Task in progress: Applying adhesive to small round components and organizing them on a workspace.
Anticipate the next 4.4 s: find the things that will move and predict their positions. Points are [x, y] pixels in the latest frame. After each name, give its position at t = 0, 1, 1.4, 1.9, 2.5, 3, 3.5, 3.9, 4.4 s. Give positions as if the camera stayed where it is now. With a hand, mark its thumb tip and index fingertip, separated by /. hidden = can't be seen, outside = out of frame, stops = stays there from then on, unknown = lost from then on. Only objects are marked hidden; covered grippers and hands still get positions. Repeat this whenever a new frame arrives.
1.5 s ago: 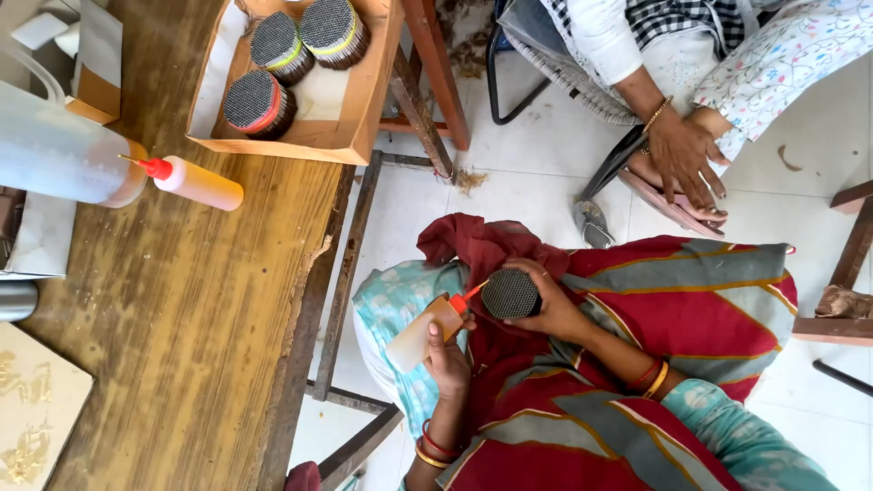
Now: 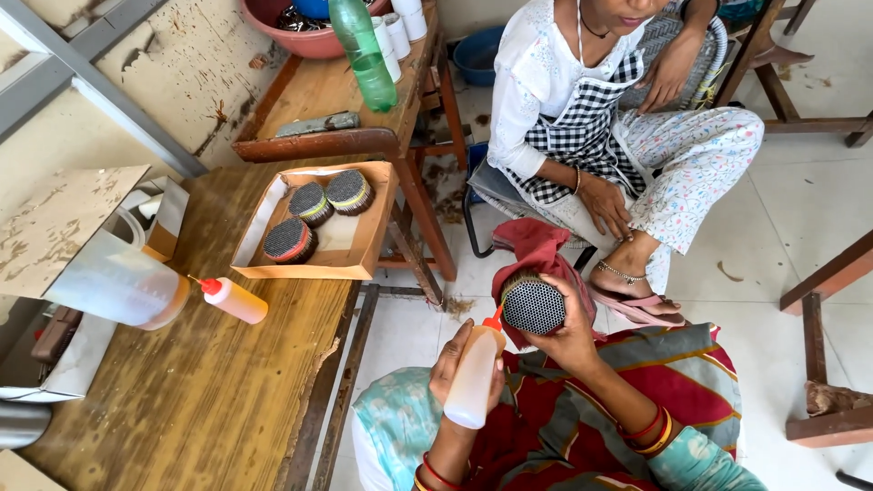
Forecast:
translucent glue bottle with red nozzle: [475, 375] [493, 382] [492, 386] [493, 376] [492, 377] [489, 387] [496, 383] [456, 380] [439, 371]
dark red cloth rag: [537, 251] [525, 252] [524, 252] [522, 255] [519, 255] [508, 259] [512, 256] [513, 255] [530, 244]
left hand: [498, 354]/[479, 332] [514, 357]/[474, 327] [517, 362]/[480, 332] [515, 354]/[476, 323] [514, 354]/[475, 322] [512, 364]/[489, 342] [515, 356]/[483, 333] [478, 364]/[459, 334] [453, 363]/[457, 341]

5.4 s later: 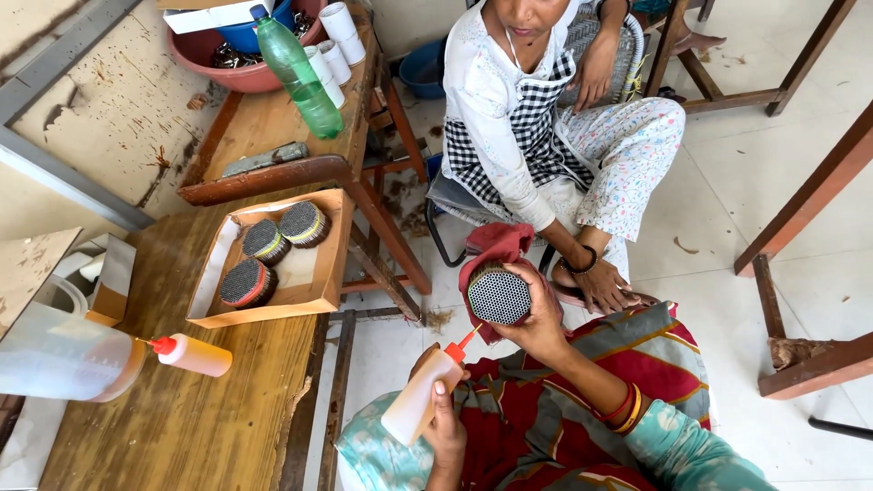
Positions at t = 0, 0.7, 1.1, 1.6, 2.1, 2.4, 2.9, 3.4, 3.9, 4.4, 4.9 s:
translucent glue bottle with red nozzle: [423, 396] [428, 394] [430, 395] [462, 387] [467, 394] [470, 391] [467, 395] [466, 391] [470, 394] [470, 396] [465, 408]
round bristle bundle with green band: [498, 295] [500, 296] [500, 299] [498, 306] [497, 307] [495, 309] [497, 309] [495, 309] [494, 312] [493, 314] [500, 302]
dark red cloth rag: [499, 245] [493, 247] [494, 249] [495, 249] [492, 252] [493, 251] [491, 252] [493, 254] [489, 255] [486, 255] [484, 261]
left hand: [439, 382]/[433, 352] [444, 383]/[443, 357] [450, 377]/[429, 347] [480, 359]/[443, 337] [488, 364]/[443, 340] [487, 359]/[450, 341] [486, 364]/[441, 344] [481, 358]/[440, 343] [486, 363]/[452, 345] [487, 364]/[449, 347] [484, 375]/[442, 355]
right hand: [489, 322]/[509, 266] [489, 325]/[508, 268] [490, 325]/[511, 269] [488, 332]/[506, 278] [487, 335]/[505, 279] [486, 336]/[504, 280] [487, 335]/[504, 280] [486, 336]/[503, 280] [484, 339]/[500, 283] [483, 340]/[498, 286] [484, 332]/[503, 272]

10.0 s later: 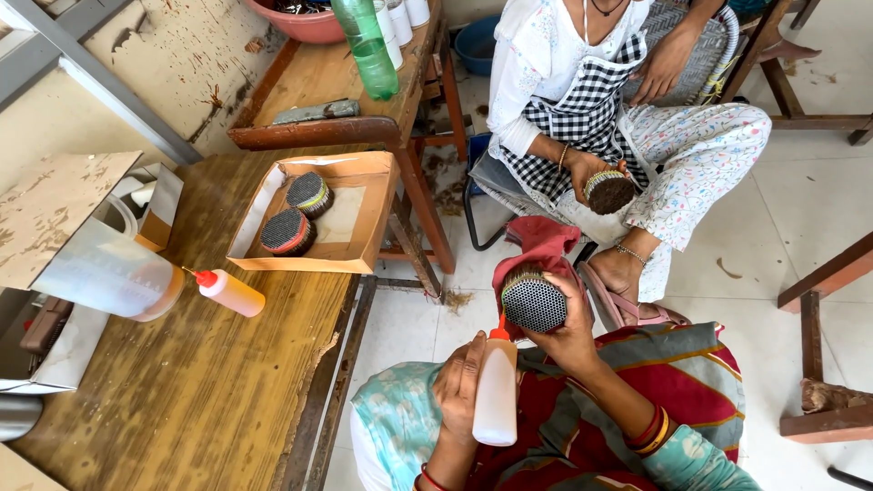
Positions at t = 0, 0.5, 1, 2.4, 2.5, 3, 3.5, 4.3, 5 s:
translucent glue bottle with red nozzle: [495, 390] [494, 385] [467, 390] [493, 387] stops
left hand: [518, 365]/[478, 333] [515, 361]/[476, 329] [490, 367]/[472, 346] [517, 368]/[486, 336] stops

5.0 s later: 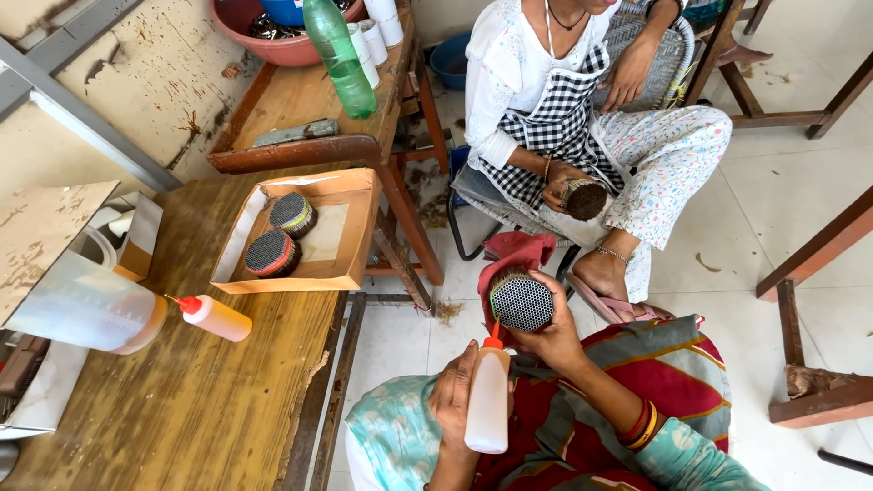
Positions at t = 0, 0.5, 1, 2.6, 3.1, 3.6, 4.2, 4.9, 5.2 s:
translucent glue bottle with red nozzle: [488, 398] [476, 401] [467, 389] hidden hidden [359, 389] [355, 387] [351, 351] [353, 399]
round bristle bundle with green band: [520, 301] [535, 288] [575, 265] [334, 204] [332, 212] [330, 202] [323, 164] [319, 165] [357, 160]
dark red cloth rag: [516, 254] [528, 250] [587, 227] [408, 233] [419, 242] [407, 258] [369, 270] [370, 287] [373, 328]
left hand: [509, 374]/[469, 341] [498, 379]/[473, 352] [483, 382]/[455, 345] unknown
right hand: [506, 328]/[532, 274] [513, 314]/[547, 263] [537, 282]/[595, 244] [331, 229]/[343, 201] [352, 243]/[373, 204] [344, 228]/[343, 174] [318, 192]/[345, 145] [322, 190]/[344, 145] [353, 180]/[373, 141]

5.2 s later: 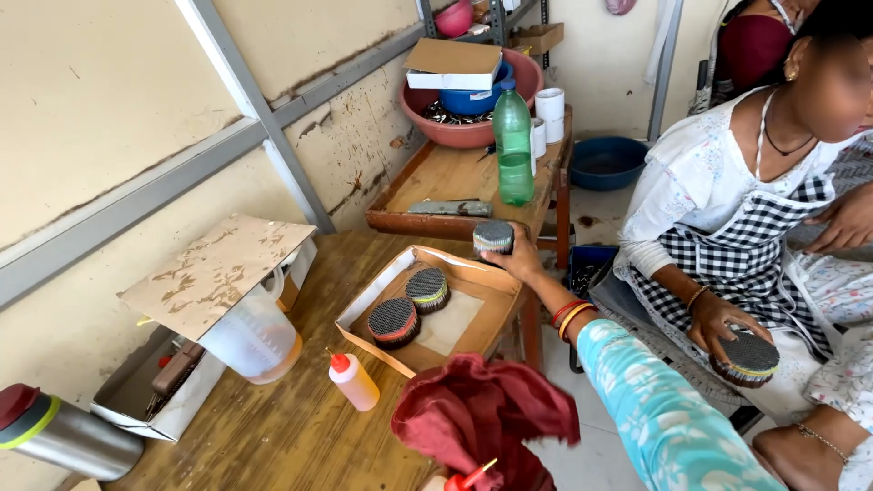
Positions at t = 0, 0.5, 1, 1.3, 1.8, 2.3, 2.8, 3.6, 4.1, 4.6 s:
translucent glue bottle with red nozzle: [442, 486] outside outside outside outside outside outside outside outside outside
round bristle bundle with green band: [494, 239] [482, 264] [482, 264] [482, 264] [482, 264] [482, 264] [482, 264] [482, 264] hidden hidden
dark red cloth rag: [480, 413] [473, 422] [489, 431] [503, 465] [508, 470] [543, 465] [551, 374] outside outside outside
round bristle bundle with yellow band: [745, 359] [745, 359] [745, 359] [745, 359] [745, 359] [745, 359] [472, 321] outside outside outside
left hand: [451, 433]/[459, 405] outside/[449, 457] outside/[480, 469] outside/[474, 475] outside outside outside outside outside outside
right hand: [483, 255]/[508, 223] [499, 364]/[492, 339] [528, 450]/[513, 427] [523, 484]/[504, 456] outside/[515, 481] [591, 398]/[577, 398] [490, 311]/[501, 287] outside outside outside

